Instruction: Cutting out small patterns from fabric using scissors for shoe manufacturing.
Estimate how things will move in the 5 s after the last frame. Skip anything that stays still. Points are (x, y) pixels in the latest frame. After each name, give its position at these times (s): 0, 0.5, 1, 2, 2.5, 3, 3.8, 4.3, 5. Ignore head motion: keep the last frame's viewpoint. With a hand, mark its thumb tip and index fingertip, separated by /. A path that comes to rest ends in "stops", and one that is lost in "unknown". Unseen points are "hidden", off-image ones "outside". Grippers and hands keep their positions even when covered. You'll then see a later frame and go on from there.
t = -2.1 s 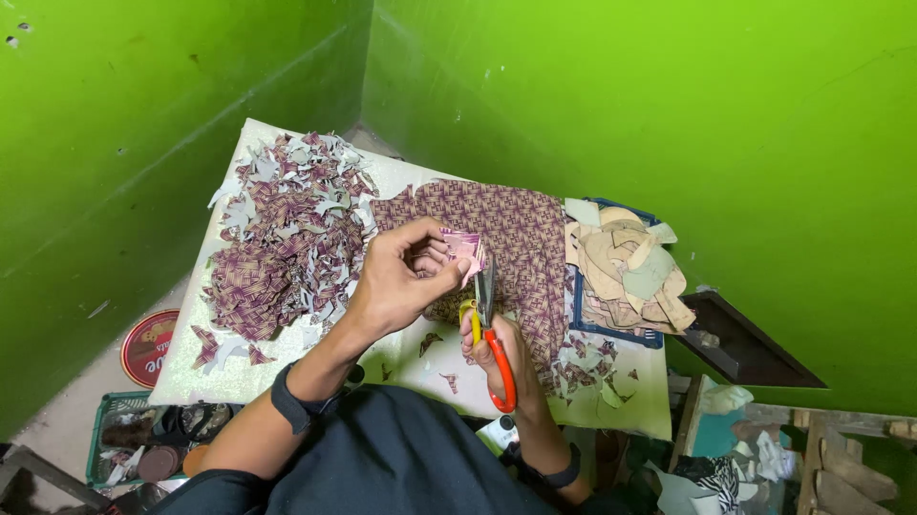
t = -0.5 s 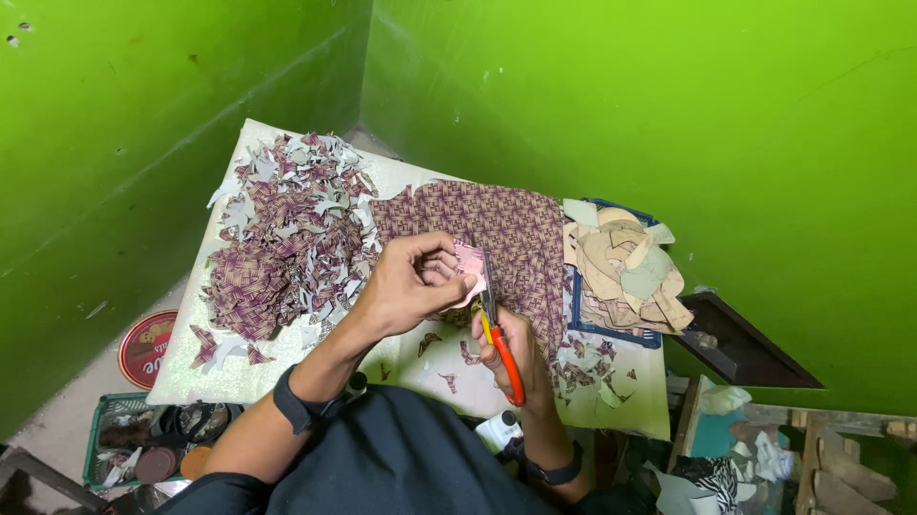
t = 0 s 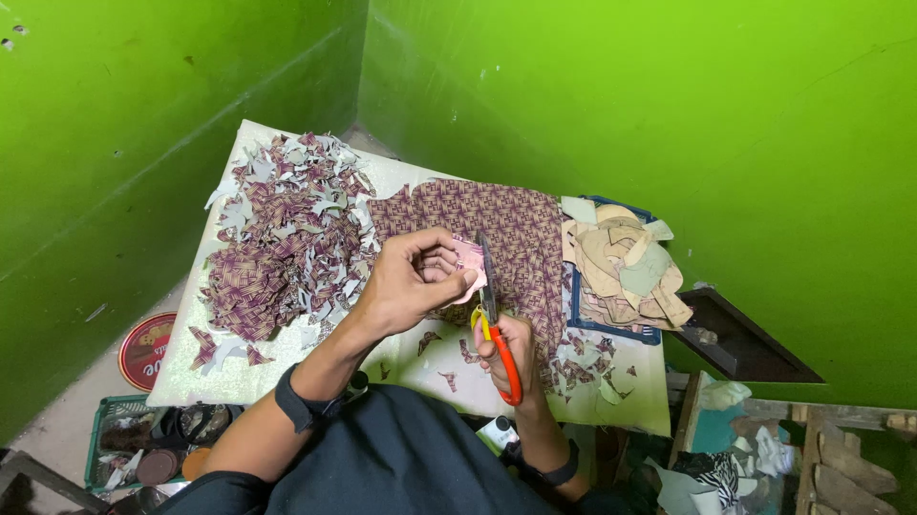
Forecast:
scissors with orange and yellow handles: (491, 323) (492, 319) (534, 303) (488, 335) (486, 330) (488, 323) (533, 284) (529, 283) (546, 274)
small pink pattern template: (470, 267) (466, 273) (470, 306) (459, 281) (459, 285) (464, 287) (475, 282) (478, 295) (480, 289)
small purple patterned fabric cutout: (470, 250) (466, 257) (474, 298) hidden hidden hidden hidden hidden hidden
left hand: (472, 276)/(472, 263) (464, 284)/(454, 281) (467, 322)/(464, 310) (460, 274)/(457, 266) (460, 277)/(457, 272) (466, 278)/(465, 271) (460, 278)/(456, 265) (467, 298)/(469, 275) (472, 294)/(469, 280)
right hand: (487, 351)/(480, 346) (488, 351)/(483, 346) (482, 314)/(501, 306) (473, 360)/(470, 337) (476, 357)/(478, 341) (479, 355)/(474, 339) (480, 292)/(501, 286) (480, 292)/(501, 283) (497, 277)/(513, 269)

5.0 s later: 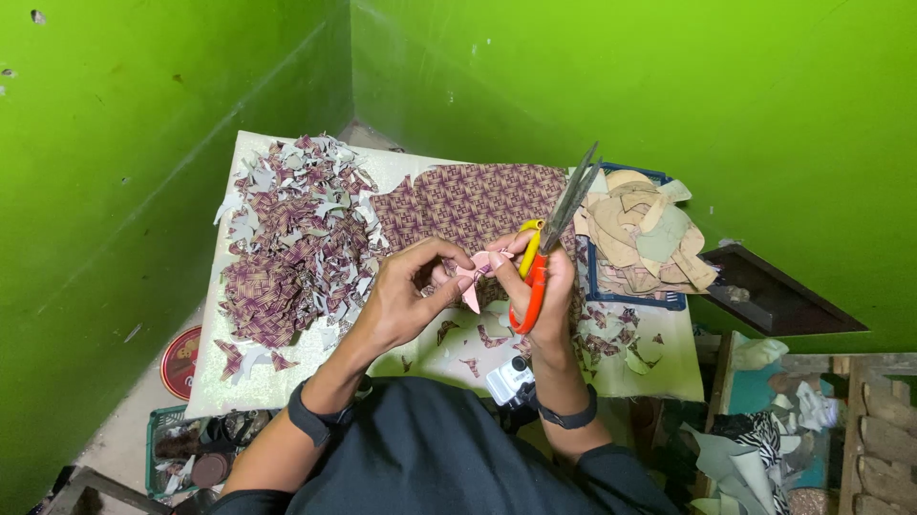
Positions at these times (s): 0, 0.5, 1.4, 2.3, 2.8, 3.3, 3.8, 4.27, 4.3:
scissors with orange and yellow handles: (545, 250) (546, 250) (546, 253) (555, 251) (559, 249) (546, 262) (497, 328) stops
small pink pattern template: (477, 273) (473, 270) (472, 281) (468, 279) (469, 282) (450, 259) stops
small purple patterned fabric cutout: hidden hidden (481, 281) (478, 283) (479, 284) (463, 257) (453, 243) stops
left hand: (468, 280)/(464, 266) (463, 278)/(461, 264) (470, 303)/(485, 262) (469, 309)/(484, 258) (469, 308)/(486, 258) (456, 287)/(466, 227) (450, 273)/(456, 213) (453, 280)/(463, 220) (453, 280)/(462, 219)
right hand: (494, 258)/(509, 249) (495, 264)/(514, 248) (496, 258)/(518, 250) (503, 263)/(519, 253) (505, 259)/(522, 253) (510, 269)/(516, 264) (476, 345)/(480, 325) stops

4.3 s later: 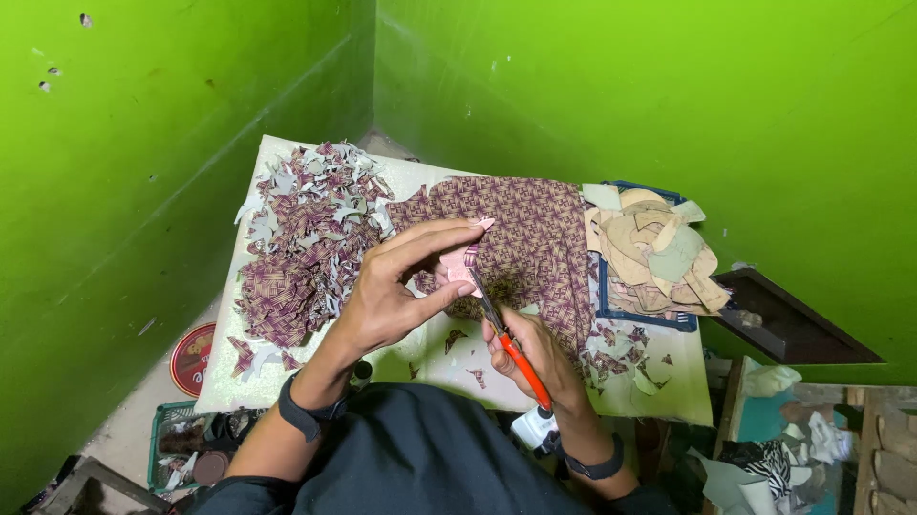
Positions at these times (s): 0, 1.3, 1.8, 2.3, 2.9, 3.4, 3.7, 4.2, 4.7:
scissors with orange and yellow handles: (503, 333) (549, 292) (547, 290) (509, 306) (497, 328) stops
left hand: (465, 289)/(477, 230) (469, 286)/(475, 232) (468, 289)/(474, 234) (459, 282)/(459, 221) (461, 283)/(465, 223) (459, 282)/(465, 224) (460, 283)/(465, 222) (459, 282)/(461, 220) (469, 293)/(473, 230)
right hand: (483, 352)/(490, 333) (492, 302)/(511, 291) (493, 295)/(508, 291) (484, 324)/(491, 310) (471, 348)/(486, 330) (479, 357)/(489, 332) (484, 359)/(493, 338) (476, 364)/(495, 348) (486, 368)/(493, 343)

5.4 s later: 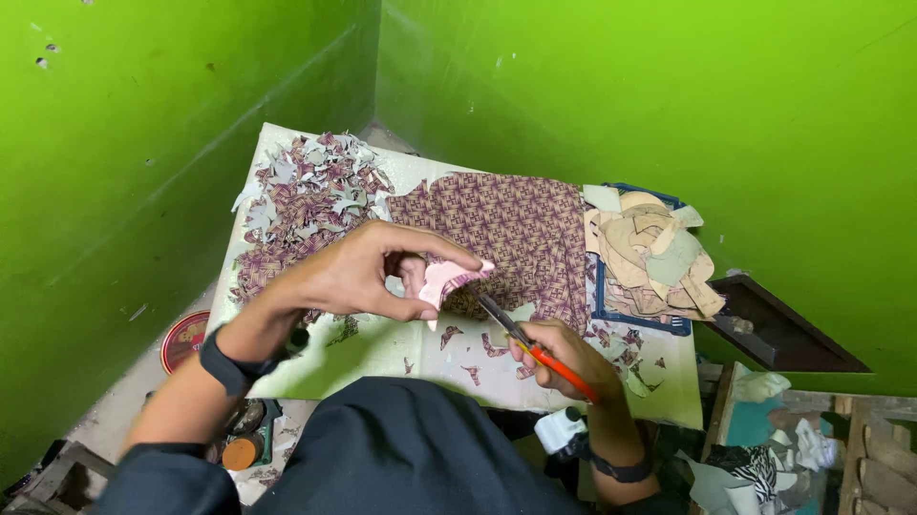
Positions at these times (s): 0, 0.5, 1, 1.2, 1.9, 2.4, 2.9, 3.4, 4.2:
scissors with orange and yellow handles: (526, 343) (582, 311) (556, 292) (556, 295) (552, 343) (545, 347) stops
small pink pattern template: (444, 278) (448, 283) (454, 300) (454, 301) (429, 273) (456, 286) (469, 299) (468, 299) (472, 306)
small purple patterned fabric cutout: (457, 283) (462, 291) (463, 307) (464, 307) (441, 281) (466, 299) (477, 313) (475, 313) (474, 322)
left hand: (426, 317)/(473, 265) (428, 322)/(483, 278) (435, 330)/(492, 294) (436, 334)/(494, 295) (401, 312)/(465, 272) (419, 321)/(494, 297) (430, 337)/(510, 308) (429, 330)/(511, 312) (434, 336)/(512, 328)
right hand: (545, 379)/(523, 357) (532, 341)/(544, 324) (502, 304)/(519, 303) (503, 306)/(520, 306) (556, 375)/(544, 359) (554, 381)/(542, 362) (574, 393)/(542, 361) (559, 366)/(556, 370) (571, 384)/(555, 367)

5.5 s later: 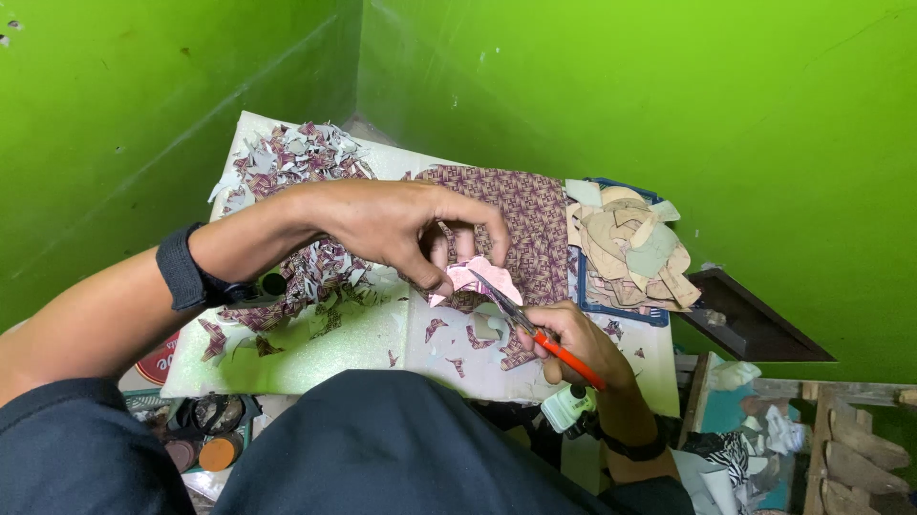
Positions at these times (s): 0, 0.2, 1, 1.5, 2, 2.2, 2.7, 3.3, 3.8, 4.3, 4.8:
scissors with orange and yellow handles: (530, 328) (529, 325) (523, 335) (517, 323) (496, 328) (487, 328) (491, 324) (479, 316) (474, 314) (476, 320) (503, 293)
small pink pattern template: (479, 276) (474, 271) (475, 289) (476, 253) (438, 217) (432, 218) (435, 233) (446, 255) (451, 261) (454, 261) (448, 279)
small purple patterned fabric cutout: (470, 288) (473, 284) (468, 303) (457, 260) (448, 223) (440, 229) (445, 243) (451, 238) (457, 233) (456, 245) hidden
left hand: (435, 289)/(500, 265) (436, 283)/(499, 269) (432, 305)/(501, 288) (442, 274)/(501, 247) (433, 229)/(431, 200) (427, 231)/(412, 199) (427, 241)/(417, 212) (439, 265)/(428, 231) (444, 266)/(443, 253) (451, 268)/(449, 258) (453, 287)/(450, 277)
right hand: (536, 372)/(533, 347) (527, 368)/(533, 345) (529, 376)/(527, 356) (531, 357)/(518, 346) (487, 359)/(492, 336) (483, 363)/(491, 341) (469, 360)/(511, 332) (452, 354)/(492, 314) (449, 356)/(489, 321) (452, 357)/(477, 319) (515, 307)/(527, 285)

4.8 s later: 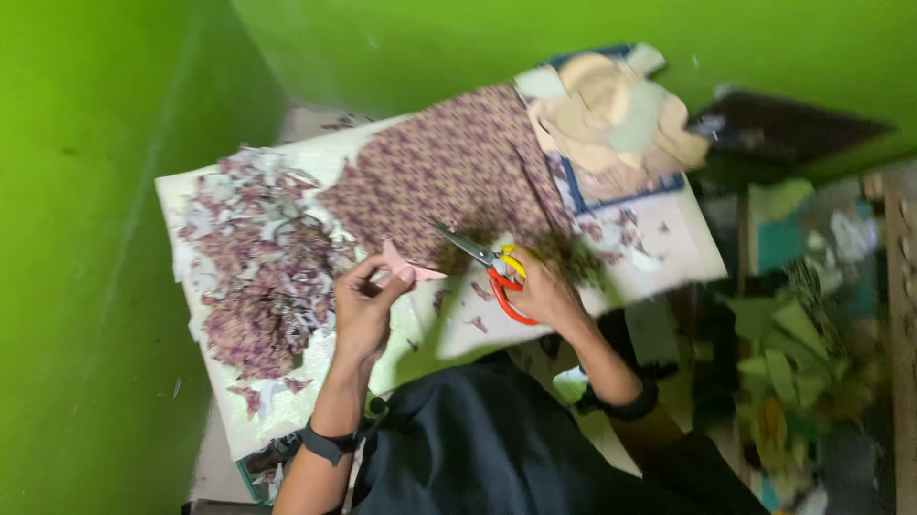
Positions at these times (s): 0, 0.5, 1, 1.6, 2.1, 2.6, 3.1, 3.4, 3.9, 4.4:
scissors with orange and yellow handles: (494, 265) (521, 273) (510, 276) (545, 355) stops
small pink pattern template: (404, 266) (434, 275) (435, 270) (484, 293) (461, 300) (334, 304) (248, 272) (236, 269) (267, 271) (373, 261)
small purple patterned fabric cutout: hidden hidden hidden (478, 294) (395, 323) (314, 318) (201, 302) (174, 280) hidden hidden
left hand: (410, 274)/(407, 263) (443, 281)/(434, 283) (444, 276)/(440, 276) (496, 307)/(486, 300) (400, 323)/(395, 322) (321, 318)/(323, 317) (202, 309)/(198, 307) (155, 292)/(141, 273) (147, 289)/(144, 307) (224, 281)/(224, 285)
right hand: (493, 282)/(506, 256) (547, 270)/(539, 263) (533, 266)/(534, 264) (501, 303)/(495, 300) (456, 319)/(450, 307) (333, 315)/(327, 306) (218, 294)/(221, 282) (206, 285)/(218, 259) (244, 282)/(268, 275) (364, 277)/(371, 267)

